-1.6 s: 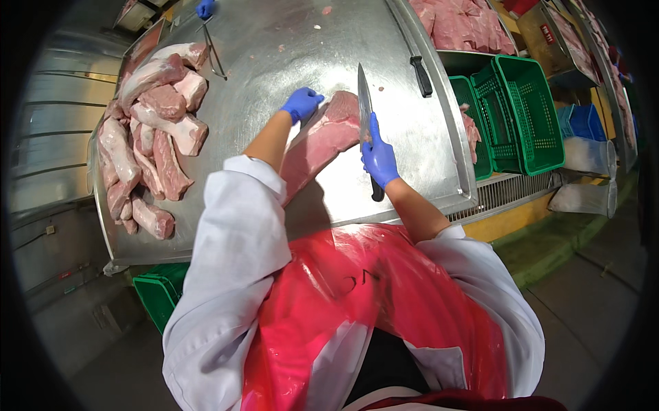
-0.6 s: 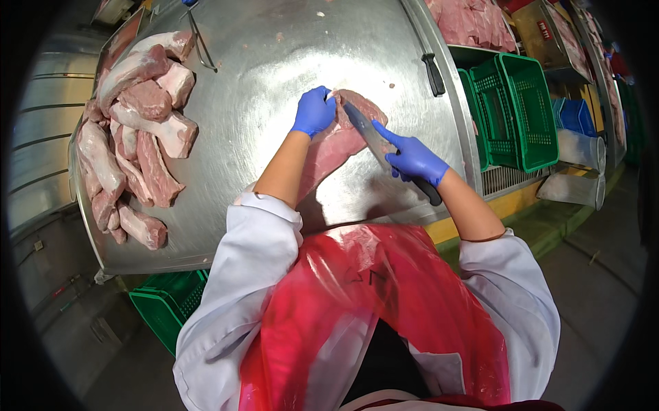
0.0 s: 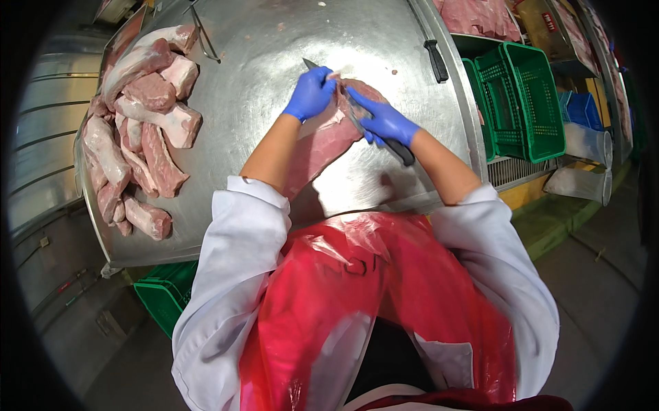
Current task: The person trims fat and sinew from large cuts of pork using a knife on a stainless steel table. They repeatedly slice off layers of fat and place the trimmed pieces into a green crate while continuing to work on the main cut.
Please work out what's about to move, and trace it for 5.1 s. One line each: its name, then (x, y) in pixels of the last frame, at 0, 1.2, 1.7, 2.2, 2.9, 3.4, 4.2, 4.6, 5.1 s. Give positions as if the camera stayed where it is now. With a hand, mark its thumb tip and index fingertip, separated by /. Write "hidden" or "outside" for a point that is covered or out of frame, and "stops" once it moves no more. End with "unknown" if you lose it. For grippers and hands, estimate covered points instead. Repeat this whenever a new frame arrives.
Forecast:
large black-handled butcher knife: (358, 115) (333, 116) (328, 194) (281, 184) (279, 246) (339, 110) (330, 160) (374, 183) (319, 170)
long lean pork loin: (327, 136) (321, 134) (312, 145) (291, 172) (292, 171) (295, 166) (312, 130) (317, 125) (312, 128)
long strip of pork fat and meat: hidden (316, 92) (270, 120) (219, 157) (167, 313) hidden hidden hidden hidden
left hand: (336, 78)/(333, 78) (321, 86)/(309, 90) (272, 88)/(275, 92) (195, 139)/(198, 130) (137, 359)/(124, 347) (282, 224)/(249, 202) (231, 173)/(223, 163) (306, 147)/(299, 141) (291, 145)/(290, 143)
right hand: (367, 126)/(354, 95) (326, 122)/(333, 91) (325, 194)/(315, 160) (281, 187)/(271, 157) (294, 246)/(269, 238) (340, 119)/(335, 86) (329, 167)/(324, 134) (375, 200)/(377, 155) (319, 178)/(314, 147)

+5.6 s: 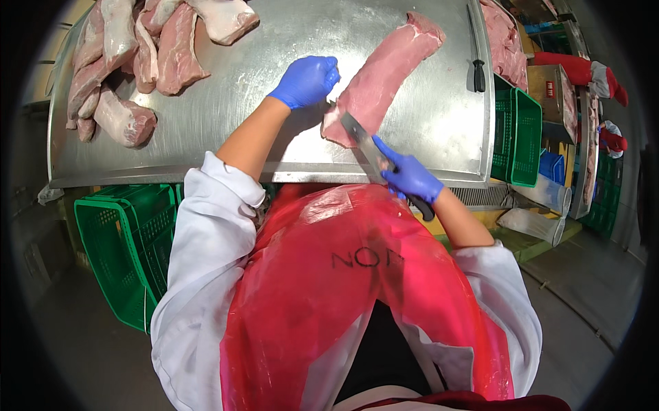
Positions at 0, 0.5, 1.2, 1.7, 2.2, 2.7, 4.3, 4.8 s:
large black-handled butcher knife: (381, 164) (409, 123) (361, 110) (322, 146) (395, 52) (416, 131) (478, 178) (479, 170)
long lean pork loin: (379, 80) (379, 80) (387, 79) (388, 77) (391, 73) (414, 53) (521, 19) hidden
left hand: (334, 72)/(331, 75) (260, 150)/(256, 150) (329, 105)/(324, 106) (272, 147)/(270, 149) (381, 118)/(366, 81) (322, 54)/(310, 46) (540, 5)/outside unknown
right hand: (383, 171)/(375, 139) (412, 141)/(416, 106) (361, 119)/(364, 90) (329, 152)/(313, 126) (399, 61)/(392, 37) (421, 138)/(414, 122) (473, 194)/(485, 178) (476, 184)/(489, 165)

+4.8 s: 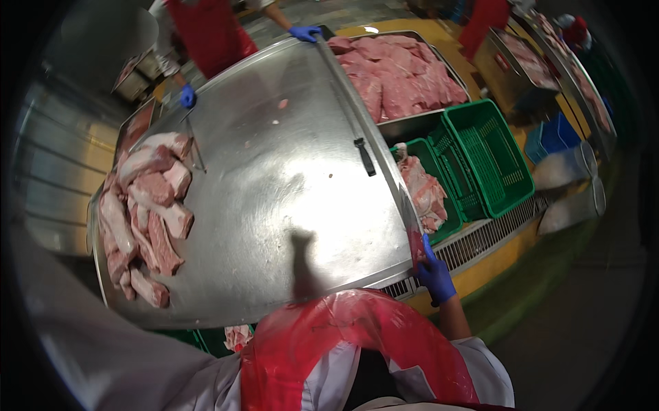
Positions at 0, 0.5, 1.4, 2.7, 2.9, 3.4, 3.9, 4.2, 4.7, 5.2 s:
large black-handled butcher knife: (417, 250) (349, 232) (304, 247) (388, 247) (400, 254) (328, 186) (319, 179) (314, 175) (313, 210) (315, 265)
fat-covered pork loin: (149, 289) (149, 289) (160, 289) (256, 227) (280, 223) (288, 221) (289, 221) (287, 222) (287, 221) (288, 227)
right hand: (420, 265)/(427, 237) (359, 245)/(353, 218) (310, 261)/(306, 230) (396, 265)/(396, 236) (405, 270)/(408, 242) (325, 191)/(332, 164) (316, 184)/(321, 161) (310, 179)/(315, 156) (308, 206)/(310, 181) (314, 269)/(315, 242)

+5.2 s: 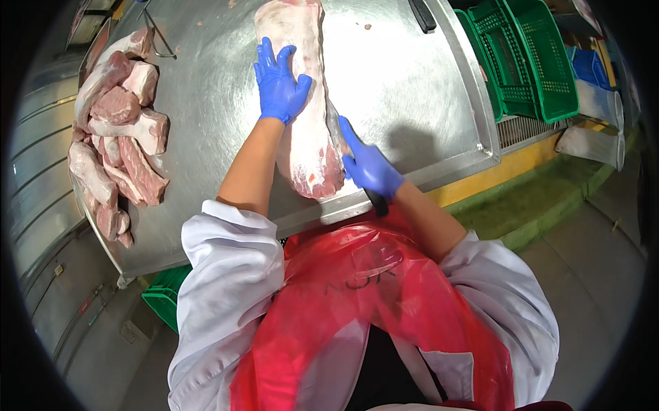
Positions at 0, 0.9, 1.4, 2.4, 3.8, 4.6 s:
large black-handled butcher knife: (348, 152) (470, 171) (340, 93) (274, 195) (331, 82) (321, 80)
fat-covered pork loin: (303, 101) (296, 96) (281, 115) (229, 214) (291, 107) (289, 109)
long strip of pork sinew: hidden (337, 56) (246, 104) (165, 259) hidden hidden
left hand: (306, 76)/(291, 47) (299, 67)/(287, 62) (225, 95)/(233, 89) (86, 243)/(90, 233) (269, 186)/(256, 167) (256, 81)/(254, 85)
right hand: (348, 157)/(345, 118) (467, 192)/(481, 153) (350, 113)/(337, 74) (263, 199)/(241, 178) (330, 94)/(319, 59) (328, 90)/(319, 42)

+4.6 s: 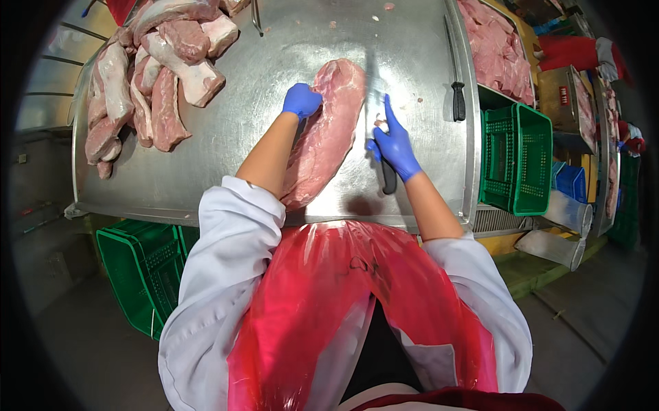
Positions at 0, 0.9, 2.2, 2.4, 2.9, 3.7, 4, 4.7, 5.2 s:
large black-handled butcher knife: (377, 123) (336, 116) (345, 192) (300, 197) (379, 160) (453, 218) (418, 146) (369, 108) (355, 160)
fat-covered pork loin: (325, 132) (319, 138) (303, 149) (308, 158) (308, 158) (339, 140) (338, 142) (357, 138) (361, 132)
thin strip of pork trimming: hidden (314, 95) (249, 138) (209, 183) (207, 279) hidden hidden hidden hidden
left hand: (318, 96)/(311, 98) (314, 98)/(308, 102) (229, 115)/(233, 104) (169, 182)/(170, 156) (198, 287)/(184, 284) (337, 143)/(366, 110) (315, 136)/(313, 137) (338, 122)/(334, 126) (339, 119)/(341, 125)
right hand: (379, 133)/(388, 96) (336, 115)/(316, 94) (352, 191)/(323, 171) (303, 201)/(278, 181) (387, 175)/(378, 141) (446, 227)/(463, 201) (416, 167)/(425, 133) (365, 113)/(371, 81) (356, 166)/(354, 135)

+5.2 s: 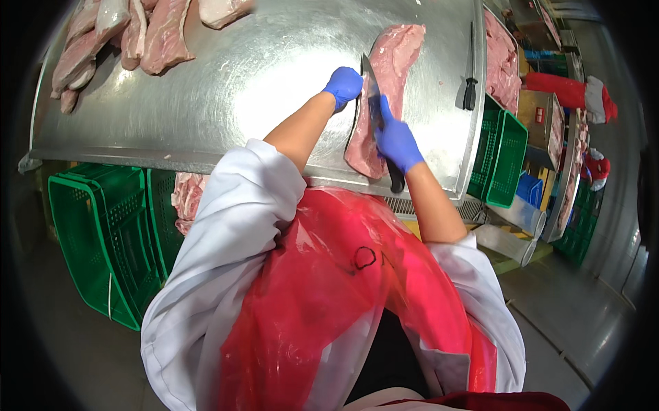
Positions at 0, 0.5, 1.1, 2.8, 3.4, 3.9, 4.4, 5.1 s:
large black-handled butcher knife: (379, 121) (363, 119) (393, 126) (408, 138) (358, 142) (351, 145) (428, 162) (434, 209)
fat-covered pork loin: (383, 98) (383, 99) (380, 95) (352, 88) (349, 78) (343, 74) (343, 74) (367, 77)
small bit of pork fat: hidden hidden hidden (346, 141) (342, 145) (358, 155) hidden hidden
left hand: (360, 80)/(359, 86) (360, 72)/(357, 77) (179, 204)/(178, 199) (350, 144)/(346, 145) (344, 149)/(341, 151) (355, 157)/(355, 157) (217, 198)/(206, 184) (358, 70)/(354, 64)
right hand: (380, 127)/(383, 98) (368, 126)/(375, 94) (389, 130)/(413, 107) (404, 141)/(408, 109) (380, 158)/(360, 140) (378, 161)/(355, 145) (435, 177)/(433, 149) (429, 228)/(444, 206)

